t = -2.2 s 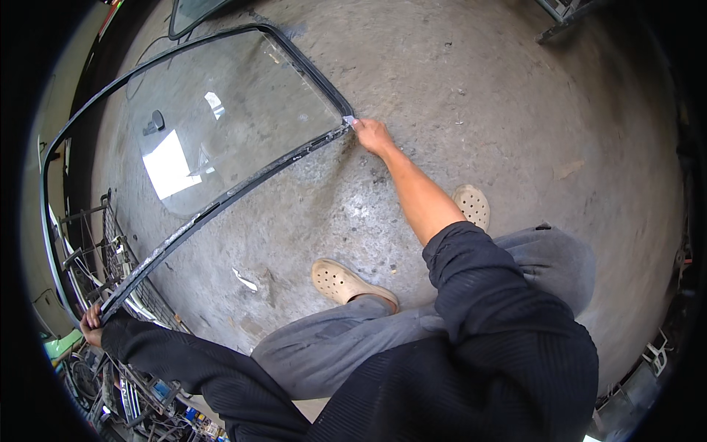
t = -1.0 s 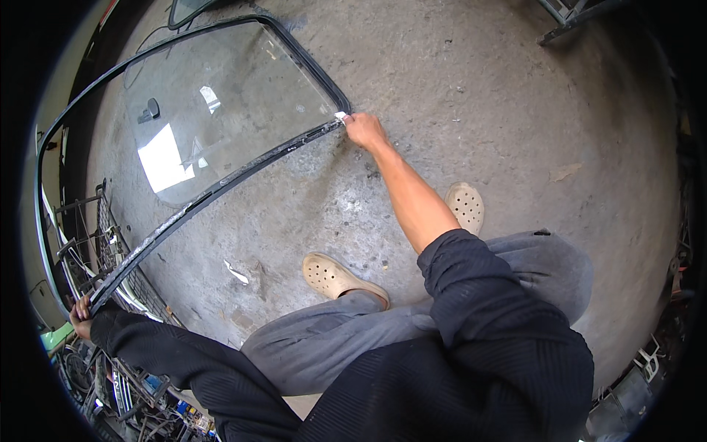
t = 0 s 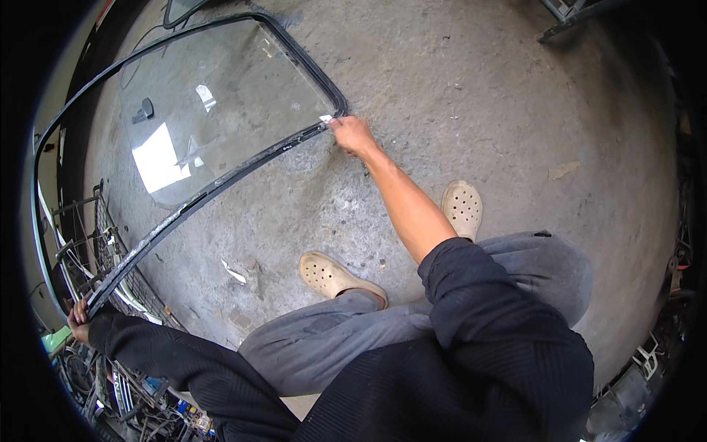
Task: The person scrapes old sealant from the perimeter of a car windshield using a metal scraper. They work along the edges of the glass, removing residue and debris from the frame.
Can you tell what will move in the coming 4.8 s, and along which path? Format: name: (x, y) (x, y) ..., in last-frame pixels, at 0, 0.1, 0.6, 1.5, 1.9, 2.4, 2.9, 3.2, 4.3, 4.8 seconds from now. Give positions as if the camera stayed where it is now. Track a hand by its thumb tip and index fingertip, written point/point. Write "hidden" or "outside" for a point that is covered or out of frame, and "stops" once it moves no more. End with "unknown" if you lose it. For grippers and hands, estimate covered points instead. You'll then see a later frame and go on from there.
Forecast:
metal scraper: (329, 122) (333, 120) (339, 116) (340, 117) (347, 115) (346, 119) (329, 127) (337, 120) (324, 125) (304, 132)
right hand: (335, 118)/(339, 126) (334, 120)/(336, 126) (335, 119)/(338, 126) (337, 116)/(341, 124) (347, 116)/(347, 124) (342, 118)/(344, 133) (337, 120)/(339, 135) (334, 121)/(335, 134) (327, 122)/(330, 130) (311, 129)/(314, 139)

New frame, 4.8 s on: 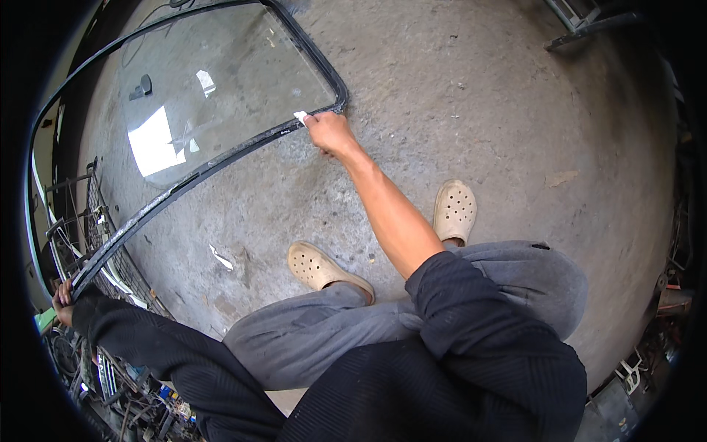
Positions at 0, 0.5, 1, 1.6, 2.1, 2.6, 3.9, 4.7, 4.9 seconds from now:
black-edged car windshield: (188, 106) (197, 102) (194, 104) (191, 105) (194, 103) (195, 104) (188, 108) (199, 101) (206, 98)
left hand: (58, 288)/(61, 298) (59, 284)/(63, 294) (59, 286)/(61, 290) (59, 285)/(63, 297) (59, 284)/(63, 294) (60, 285)/(63, 292) (60, 289)/(63, 295) (61, 283)/(63, 284) (62, 277)/(65, 280)
right hand: (311, 116)/(313, 126) (313, 114)/(317, 124) (309, 115)/(315, 126) (309, 116)/(313, 129) (312, 117)/(314, 129) (308, 121)/(318, 130) (298, 122)/(305, 131) stops

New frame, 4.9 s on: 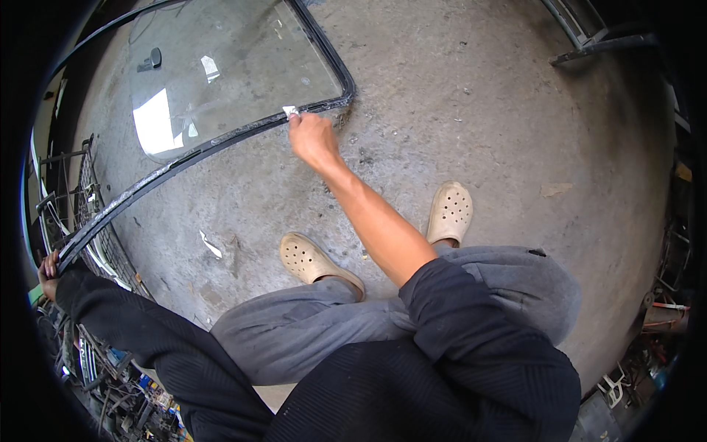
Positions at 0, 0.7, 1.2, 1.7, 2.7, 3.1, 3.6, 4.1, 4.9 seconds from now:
black-edged car windshield: (193, 88) (178, 95) (194, 84) (176, 93) (179, 87) (170, 93) (180, 86) (178, 85) (172, 88)
metal scraper: (292, 114) (290, 116) (288, 114) (273, 119) (289, 114) (259, 124) (275, 115) (268, 115) (260, 122)
right hand: (289, 117)/(296, 126) (287, 117)/(292, 128) (285, 118)/(293, 130) (278, 117)/(287, 129) (282, 117)/(287, 129) (269, 124)/(277, 137) (269, 118)/(277, 132) (264, 119)/(273, 136) (265, 123)/(272, 140)

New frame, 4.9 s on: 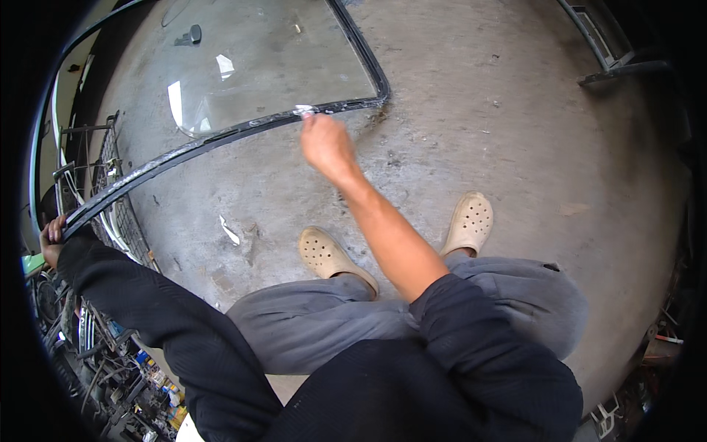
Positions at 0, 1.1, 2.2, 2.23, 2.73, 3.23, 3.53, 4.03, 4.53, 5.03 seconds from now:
metal scraper: (305, 113) (292, 114) (304, 119) (297, 120) (309, 110) (288, 115) (282, 115) (285, 112) (298, 113) (275, 123)
right hand: (310, 114)/(314, 131) (297, 115)/(302, 137) (303, 120)/(308, 141) (300, 122)/(306, 143) (308, 111)/(316, 135) (290, 117)/(300, 134) (287, 117)/(297, 137) (286, 115)/(294, 138) (292, 119)/(299, 139) (279, 126)/(286, 144)

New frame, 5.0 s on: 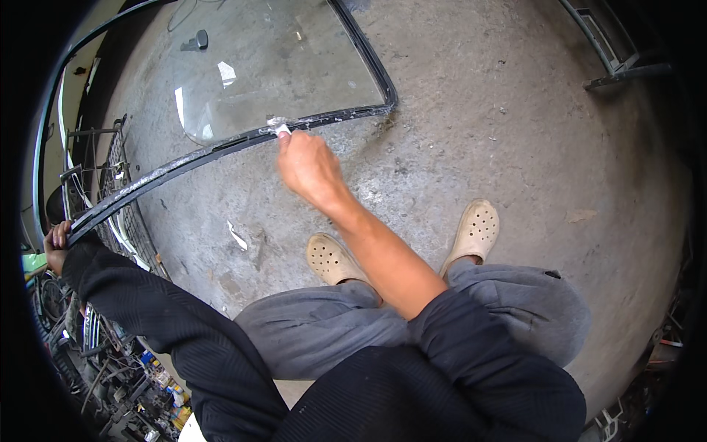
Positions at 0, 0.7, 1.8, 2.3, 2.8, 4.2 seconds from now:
metal scraper: (282, 131) (302, 124) (303, 118) (304, 118) (302, 115) (293, 127)
right hand: (286, 135)/(293, 153) (295, 129)/(300, 151) (303, 122)/(310, 142) (298, 123)/(306, 143) (298, 120)/(306, 139) (293, 127)/(305, 147)

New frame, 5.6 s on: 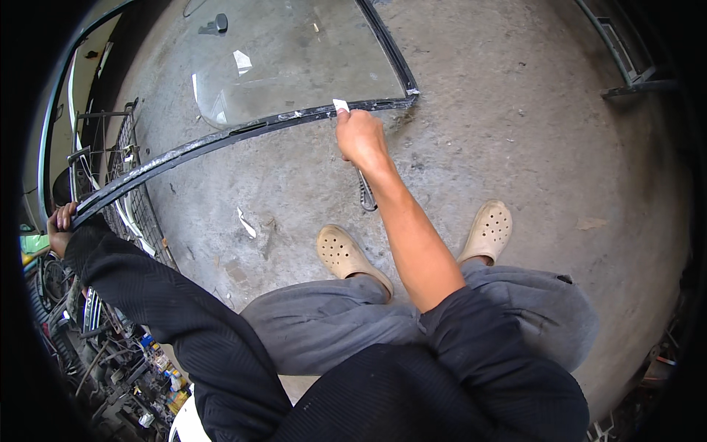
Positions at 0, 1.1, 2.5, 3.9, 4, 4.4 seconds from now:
black-edged car windshield: (240, 62) (238, 63) (235, 64) (213, 66) (211, 66) (223, 63)
metal scraper: (341, 108) (335, 107) (331, 107) (327, 125) (312, 121) (348, 108)
right hand: (331, 113)/(336, 130) (331, 107)/(337, 127) (326, 110)/(333, 128) (313, 124)/(329, 139) (308, 120)/(327, 136) (349, 106)/(353, 128)

